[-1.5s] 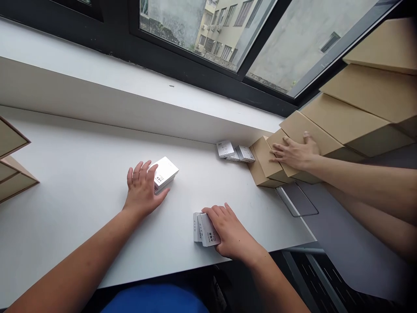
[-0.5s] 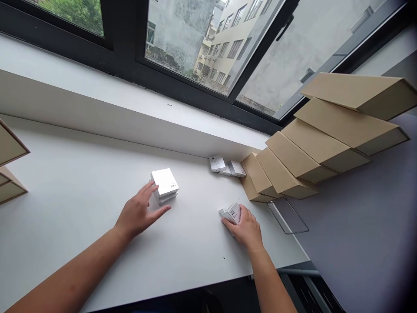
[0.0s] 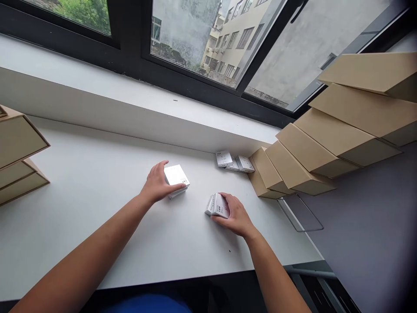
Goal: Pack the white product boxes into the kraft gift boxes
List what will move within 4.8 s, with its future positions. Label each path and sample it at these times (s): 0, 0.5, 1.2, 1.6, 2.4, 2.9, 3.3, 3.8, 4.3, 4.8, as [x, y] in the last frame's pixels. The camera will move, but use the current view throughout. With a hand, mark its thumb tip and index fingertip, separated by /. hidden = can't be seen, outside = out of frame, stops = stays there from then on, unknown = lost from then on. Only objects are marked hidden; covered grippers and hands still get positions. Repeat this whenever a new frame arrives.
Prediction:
stack of white product boxes: [176, 179] [170, 181] [164, 184] [163, 177] [148, 166] [146, 166] [130, 168] [123, 168] stops
stack of white product boxes: [218, 207] [228, 202] [225, 207] stops
kraft gift box with hinged lid: [375, 74] [375, 74] [375, 74] [375, 74] [375, 74] [395, 66] [310, 77] [194, 166] [190, 180] [191, 176]
left hand: [183, 187]/[168, 162] [174, 190]/[166, 165] [166, 197]/[164, 171] [163, 185]/[162, 170] [148, 176]/[143, 164] [144, 178]/[140, 162] [155, 171]/[138, 148] [153, 178]/[147, 169] [160, 171]/[154, 182] [160, 156]/[158, 171]
right hand: [215, 215]/[218, 196] [228, 197]/[245, 187] [219, 209]/[235, 178] [405, 143]/outside unknown

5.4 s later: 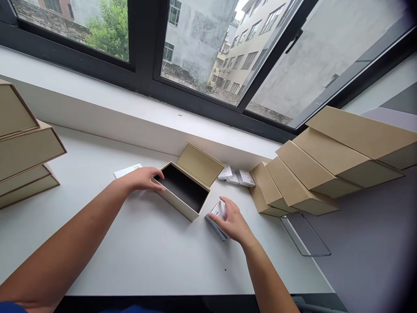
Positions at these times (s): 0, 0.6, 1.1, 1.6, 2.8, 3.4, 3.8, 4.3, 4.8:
stack of white product boxes: [128, 172] [134, 178] [137, 170] [185, 195] [187, 203] [190, 206] [182, 209] hidden hidden
stack of white product boxes: [218, 217] [228, 217] [190, 189] [199, 205] [201, 211] [202, 212] [201, 216] [201, 216] hidden
kraft gift box with hinged lid: [184, 187] [188, 205] [188, 205] [188, 205] [188, 205] [188, 205] [188, 205] [191, 207] [186, 195]
left hand: [164, 190]/[162, 181] [138, 190]/[141, 167] [134, 180]/[143, 158] [179, 204]/[191, 191] [182, 208]/[182, 197] [192, 201]/[188, 205] [187, 204]/[185, 207] [189, 195]/[184, 200] [142, 170]/[150, 171]
right hand: [211, 215]/[219, 198] [235, 229]/[233, 215] [187, 204]/[190, 180] [205, 221]/[197, 200] [204, 194]/[196, 198] [200, 199]/[197, 199] [221, 174]/[222, 169] [211, 166]/[210, 166] [225, 196]/[226, 200]

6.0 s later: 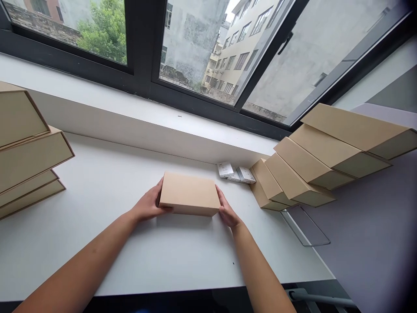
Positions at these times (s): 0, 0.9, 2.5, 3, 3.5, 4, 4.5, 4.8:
kraft gift box with hinged lid: [190, 194] [194, 193] [94, 158] [94, 158] [94, 158] [94, 158] [97, 157] [143, 147]
left hand: [172, 209]/[171, 179] [146, 176]/[156, 172] [173, 204]/[176, 194] [173, 203]/[175, 196] stops
right hand: [222, 207]/[213, 185] [218, 199]/[217, 190] [122, 111]/[168, 102] [362, 155]/outside [323, 177]/[373, 185] [189, 162]/[192, 158] [130, 153]/[129, 153] [169, 138]/[170, 143]

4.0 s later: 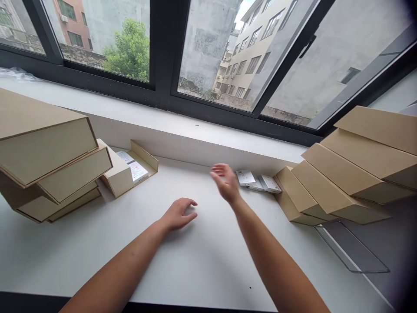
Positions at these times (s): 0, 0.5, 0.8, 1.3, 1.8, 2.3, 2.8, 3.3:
kraft gift box with hinged lid: [126, 170] [127, 166] [171, 158] [220, 183] [210, 200] [214, 206] [211, 202] [211, 201]
right hand: [213, 172]/[215, 167] [153, 162]/[153, 161] [191, 147]/[192, 153] [232, 167]/[227, 165] [233, 195]/[230, 190] [233, 212]/[231, 205] [226, 218]/[224, 212] [226, 213]/[226, 206]

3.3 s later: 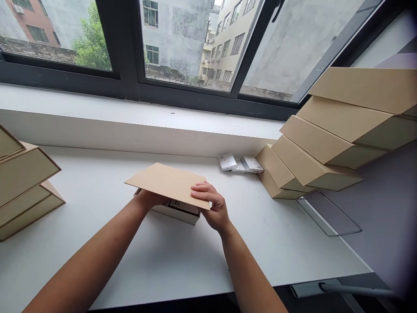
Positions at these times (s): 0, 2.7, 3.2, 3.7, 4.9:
kraft gift box with hinged lid: [171, 192] [167, 200] [166, 201] [162, 204] [127, 178]
right hand: [193, 202]/[191, 195] [198, 206]/[194, 195] [199, 205]/[194, 195] [202, 231]/[192, 193] [183, 183]/[187, 170]

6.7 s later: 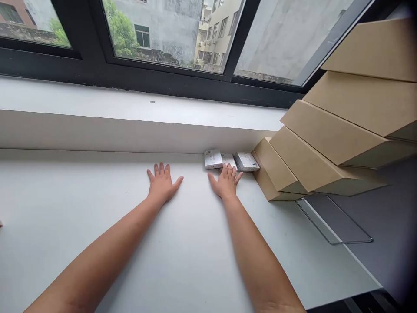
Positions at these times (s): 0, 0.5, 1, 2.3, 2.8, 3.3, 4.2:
pair of white product boxes: [215, 159] [183, 163] [182, 162] [178, 168] [156, 189] [143, 193] [149, 190]
white product box: [247, 160] [247, 160] [246, 161] [217, 159] [199, 174] [199, 174] [166, 219]
white product box: [246, 168] [246, 168] [243, 166] [231, 169] [186, 246] [158, 247] [158, 247]
left hand: [181, 176]/[167, 165] [188, 170]/[174, 157] [188, 172]/[177, 156] [179, 181]/[173, 170] [163, 205]/[148, 191] [146, 205]/[133, 196] [152, 204]/[141, 193]
right hand: [210, 173]/[224, 165] [173, 204]/[173, 180] [226, 168]/[237, 159] [219, 174]/[232, 170] [197, 253]/[205, 236] [217, 204]/[205, 188] [193, 230]/[160, 231]

